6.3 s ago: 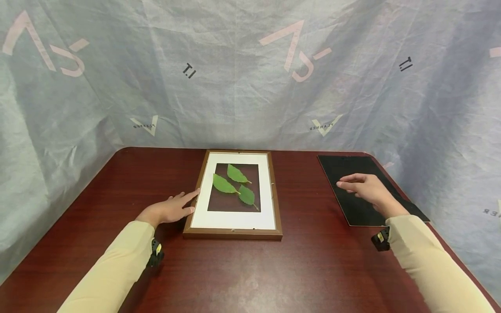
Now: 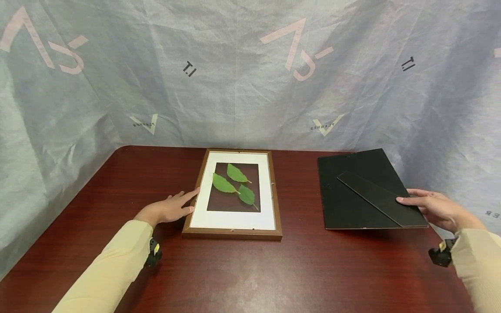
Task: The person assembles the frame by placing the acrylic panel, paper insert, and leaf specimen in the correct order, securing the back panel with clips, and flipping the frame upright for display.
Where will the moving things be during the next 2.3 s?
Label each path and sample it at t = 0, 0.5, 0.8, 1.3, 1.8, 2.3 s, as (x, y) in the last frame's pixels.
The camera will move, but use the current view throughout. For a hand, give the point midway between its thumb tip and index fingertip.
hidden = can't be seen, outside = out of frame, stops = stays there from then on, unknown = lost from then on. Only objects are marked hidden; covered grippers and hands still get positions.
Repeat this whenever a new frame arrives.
black back panel with stand: (366, 190) (365, 188) (361, 185) (352, 177) (333, 174) hidden
right hand: (406, 194) (404, 190) (401, 187) (392, 178) (373, 174) unknown

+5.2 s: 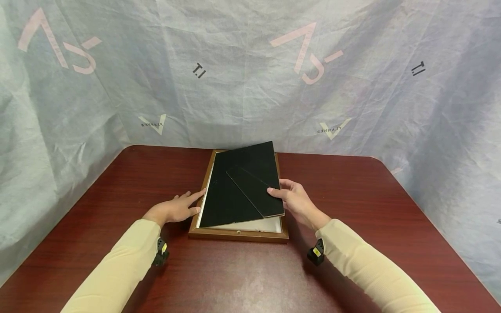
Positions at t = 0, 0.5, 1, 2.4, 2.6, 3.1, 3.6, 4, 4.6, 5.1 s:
black back panel with stand: (243, 185) (243, 187) (242, 189) (241, 191) (242, 191) (243, 191) (254, 193) (259, 193) stops
wooden picture frame: (242, 193) (242, 193) (242, 193) (242, 193) (242, 193) (243, 193) (254, 195) (259, 195) stops
right hand: (273, 185) (276, 187) (275, 191) (274, 192) (274, 193) (276, 194) (286, 195) (290, 195) stops

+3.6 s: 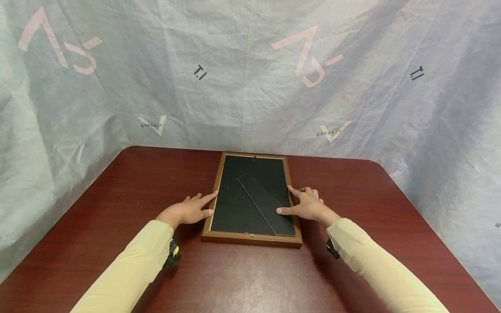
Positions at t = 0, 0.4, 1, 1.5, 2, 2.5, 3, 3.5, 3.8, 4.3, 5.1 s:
right hand: (286, 197) (290, 197) (290, 198) (293, 199) (288, 209) (284, 221) (283, 224) (283, 224) (283, 224) (283, 224) (299, 200)

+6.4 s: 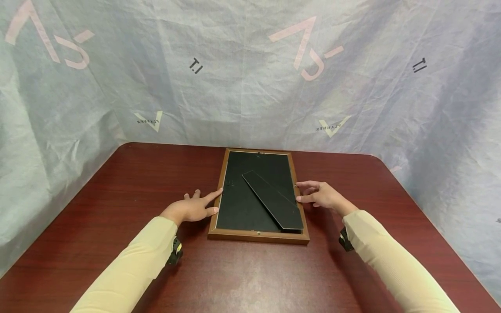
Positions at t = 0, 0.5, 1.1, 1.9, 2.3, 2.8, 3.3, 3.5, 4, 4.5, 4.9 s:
right hand: (299, 191) (298, 193) (298, 193) (297, 193) (297, 193) (298, 194) (297, 193) (297, 193) (297, 194) (297, 191) (297, 180)

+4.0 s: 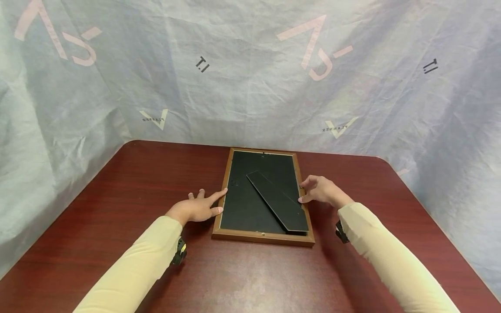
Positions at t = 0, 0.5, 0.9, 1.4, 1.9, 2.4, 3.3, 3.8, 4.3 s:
right hand: (302, 195) (303, 192) (302, 181) (296, 174) (295, 175) (295, 175) (294, 176) (299, 176) unknown

